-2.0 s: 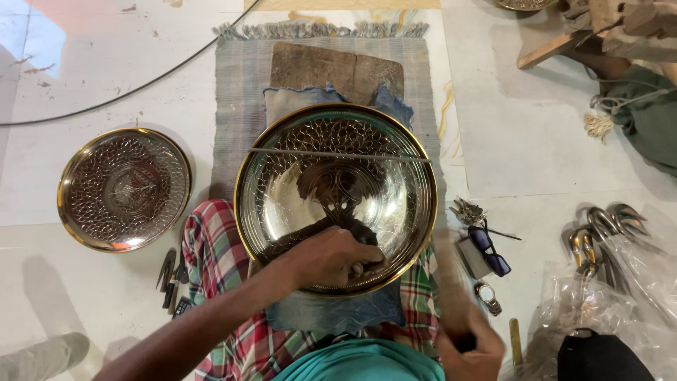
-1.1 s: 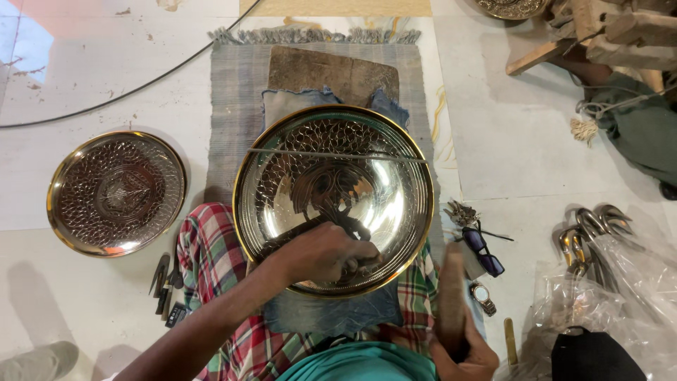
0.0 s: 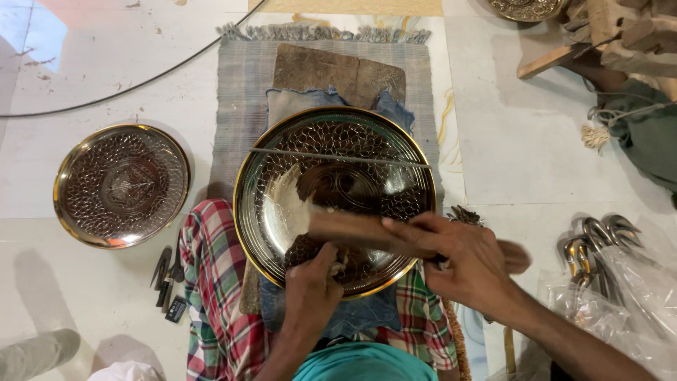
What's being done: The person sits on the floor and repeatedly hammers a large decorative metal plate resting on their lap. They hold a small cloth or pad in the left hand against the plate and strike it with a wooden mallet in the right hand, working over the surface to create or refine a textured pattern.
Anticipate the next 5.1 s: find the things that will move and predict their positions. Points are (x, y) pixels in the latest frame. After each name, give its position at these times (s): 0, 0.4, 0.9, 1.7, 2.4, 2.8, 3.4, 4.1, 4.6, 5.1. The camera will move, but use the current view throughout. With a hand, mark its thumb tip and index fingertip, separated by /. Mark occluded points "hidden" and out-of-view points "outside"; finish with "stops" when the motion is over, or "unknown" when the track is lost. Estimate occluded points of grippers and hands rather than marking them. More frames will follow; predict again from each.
wooden mallet stick: (413, 239) (377, 214) (376, 214) (391, 207) (443, 228) (454, 286) (433, 330) (440, 296) (428, 261) (419, 313)
small metal punch: (338, 257) (316, 255) (324, 236) (338, 245) (366, 240) (379, 253) (386, 269) (371, 252) (330, 233) (365, 251)
left hand: (328, 273)/(339, 244) (325, 283)/(315, 259) (330, 265)/(327, 237) (336, 261)/(338, 240) (346, 255)/(368, 234) (354, 259)/(385, 249) (358, 264)/(382, 271) (340, 261)/(370, 250) (332, 244)/(341, 236) (328, 251)/(371, 250)
right hand: (431, 261)/(403, 226) (408, 250)/(343, 202) (406, 241)/(362, 190) (419, 233)/(359, 201) (449, 258)/(438, 209) (448, 311)/(458, 266) (427, 366)/(447, 321) (435, 318)/(450, 278) (426, 292)/(436, 242) (415, 340)/(432, 299)

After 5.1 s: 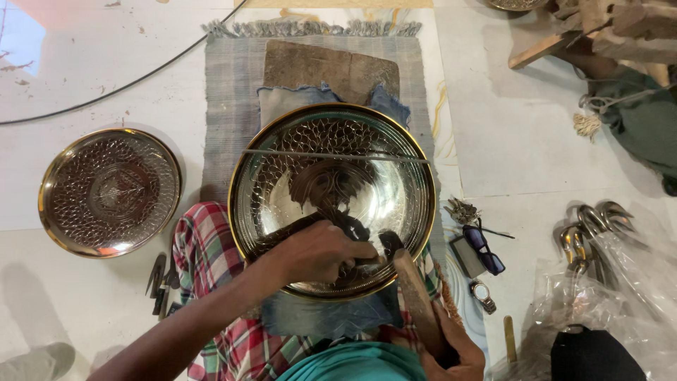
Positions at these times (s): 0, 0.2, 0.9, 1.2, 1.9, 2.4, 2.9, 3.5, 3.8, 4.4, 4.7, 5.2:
wooden mallet stick: (425, 317) (450, 325) (418, 285) (426, 240) (369, 215) (384, 217) (368, 210) (383, 212) (433, 275) (421, 306) (437, 323) (418, 329)
small metal punch: (370, 259) (367, 268) (366, 250) (342, 246) (315, 252) (307, 251) (310, 249) (297, 245) (347, 233) (369, 262) (369, 269) (372, 273)
left hand: (333, 260)/(377, 257) (333, 265)/(374, 265) (331, 263)/(363, 246) (327, 269)/(338, 240) (324, 271)/(311, 243) (316, 272)/(301, 243) (319, 269)/(302, 244) (309, 258)/(299, 236) (339, 248)/(355, 228) (333, 269)/(379, 261) (333, 268)/(377, 271) (338, 266)/(363, 273)
right hand: (423, 344)/(438, 304) (428, 349)/(452, 313) (427, 310)/(441, 273) (436, 273)/(414, 228) (411, 247)/(360, 201) (407, 248)/(345, 192) (394, 230)/(332, 207) (411, 243)/(388, 182) (412, 293)/(435, 256) (422, 336)/(444, 293) (416, 344)/(444, 304) (422, 351)/(443, 316)

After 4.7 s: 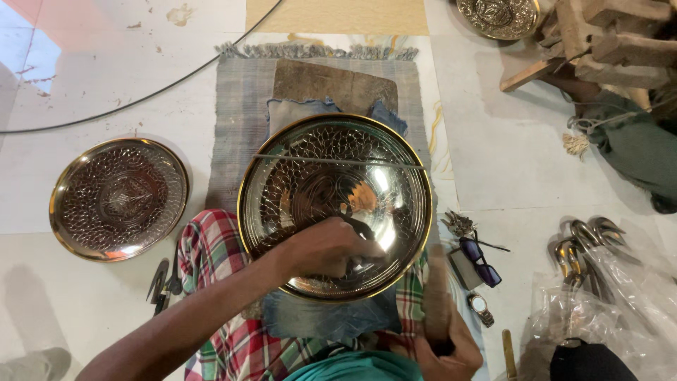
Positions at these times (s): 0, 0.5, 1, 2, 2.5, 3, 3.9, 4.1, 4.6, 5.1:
wooden mallet stick: (438, 309) (421, 318) (426, 274) (424, 231) (425, 220) (434, 257) (422, 310) (450, 319) (429, 285) (416, 214)
small metal punch: (376, 256) (378, 262) (360, 245) (347, 239) (360, 238) (365, 245) (385, 255) (382, 254) (378, 242) (343, 237)
left hand: (343, 256)/(383, 258) (347, 256)/(370, 262) (338, 254)/(367, 237) (345, 268)/(346, 233) (350, 263)/(356, 229) (347, 258)/(375, 236) (353, 242)/(388, 251) (360, 243)/(389, 250) (345, 244)/(376, 237) (338, 260)/(340, 234)
right hand: (419, 329)/(444, 291) (425, 339)/(443, 306) (438, 297)/(440, 250) (452, 255)/(409, 206) (439, 256)/(421, 220) (454, 289)/(451, 251) (417, 337)/(435, 299) (426, 334)/(452, 302) (432, 313)/(449, 278) (444, 252)/(405, 204)

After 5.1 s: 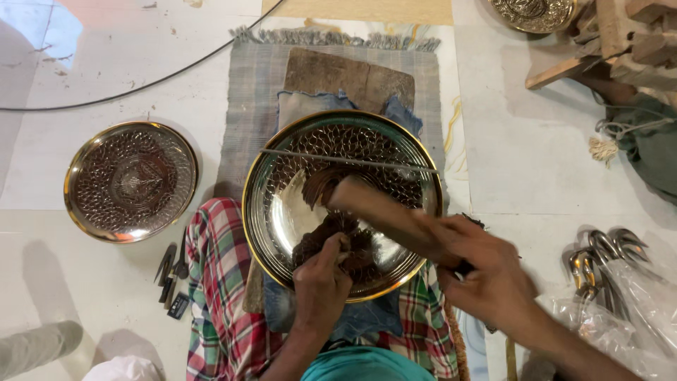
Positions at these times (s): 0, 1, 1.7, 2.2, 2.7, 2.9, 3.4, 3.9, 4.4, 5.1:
wooden mallet stick: (418, 233) (419, 270) (418, 291) (424, 259) (407, 237) (404, 246) (430, 283) (414, 321) (405, 287) (416, 223)
small metal punch: (343, 246) (366, 237) (364, 249) (342, 241) (316, 240) (332, 223) (365, 247) (368, 267) (310, 238) (327, 250)
left hand: (336, 268)/(340, 242) (340, 249)/(362, 239) (342, 250)/(369, 249) (329, 251)/(349, 233) (321, 249)/(322, 229) (331, 238)/(342, 228) (333, 252)/(369, 244) (345, 254)/(372, 268) (320, 249)/(320, 236) (325, 247)/(328, 229)
right hand: (444, 274)/(407, 222) (425, 309)/(424, 252) (419, 317)/(439, 280) (431, 282)/(431, 234) (425, 266)/(389, 211) (399, 285)/(405, 231) (416, 313)/(438, 270) (405, 344)/(421, 311) (399, 313)/(413, 268) (416, 246)/(355, 203)

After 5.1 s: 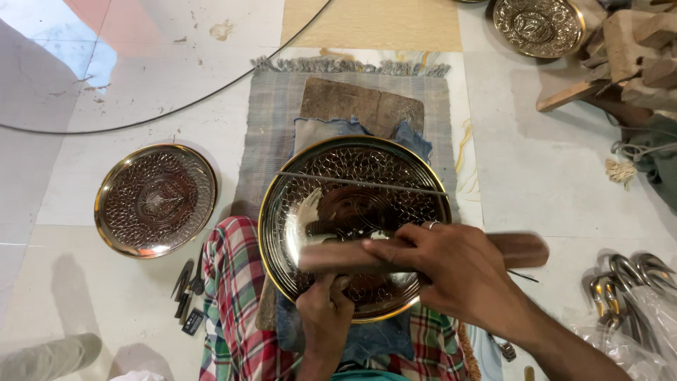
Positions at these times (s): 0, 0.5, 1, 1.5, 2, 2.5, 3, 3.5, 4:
wooden mallet stick: (423, 254) (423, 259) (462, 294) (454, 333) (424, 344) (418, 304) (434, 267) (417, 237) (418, 247)
small metal punch: (338, 277) (348, 270) (372, 282) (374, 279) (379, 292) (362, 262) (356, 264) (341, 268) (330, 268)
left hand: (336, 274)/(340, 257) (344, 289)/(352, 262) (344, 285)/(373, 273) (341, 283)/(378, 275) (359, 280)/(385, 285) (337, 276)/(361, 260) (335, 285)/(357, 254) (336, 292)/(335, 258) (333, 282)/(332, 266)
right hand: (423, 277)/(365, 235) (432, 286)/(393, 227) (444, 317)/(472, 279) (437, 359)/(452, 322) (431, 368)/(441, 330) (419, 337)/(429, 291) (437, 301)/(430, 243) (432, 268)/(398, 213) (431, 272)/(368, 223)

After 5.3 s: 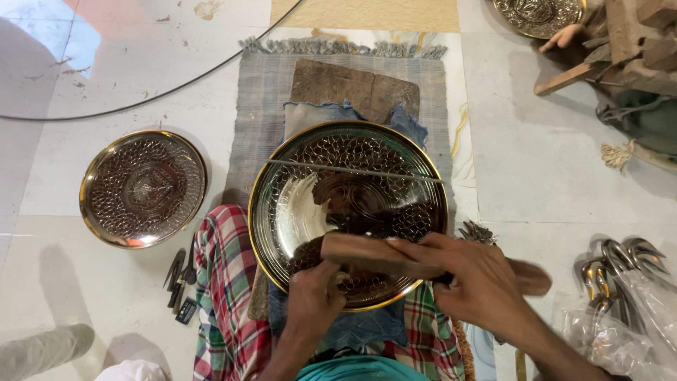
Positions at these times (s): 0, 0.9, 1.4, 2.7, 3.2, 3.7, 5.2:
wooden mallet stick: (434, 264) (422, 342) (411, 291) (424, 250) (441, 333) (416, 352) (431, 257)
small metal punch: (338, 272) (369, 292) (335, 260) (330, 280) (376, 282) (380, 299) (347, 280)
left hand: (333, 285)/(345, 256) (334, 286)/(368, 289) (319, 281)/(332, 251) (330, 277)/(329, 268) (356, 286)/(383, 275) (359, 298)/(376, 301) (340, 283)/(345, 265)
right hand: (436, 279)/(402, 225) (420, 364)/(432, 333) (409, 322)/(419, 273) (426, 268)/(370, 224) (435, 343)/(455, 316) (409, 369)/(429, 326) (432, 273)/(378, 230)

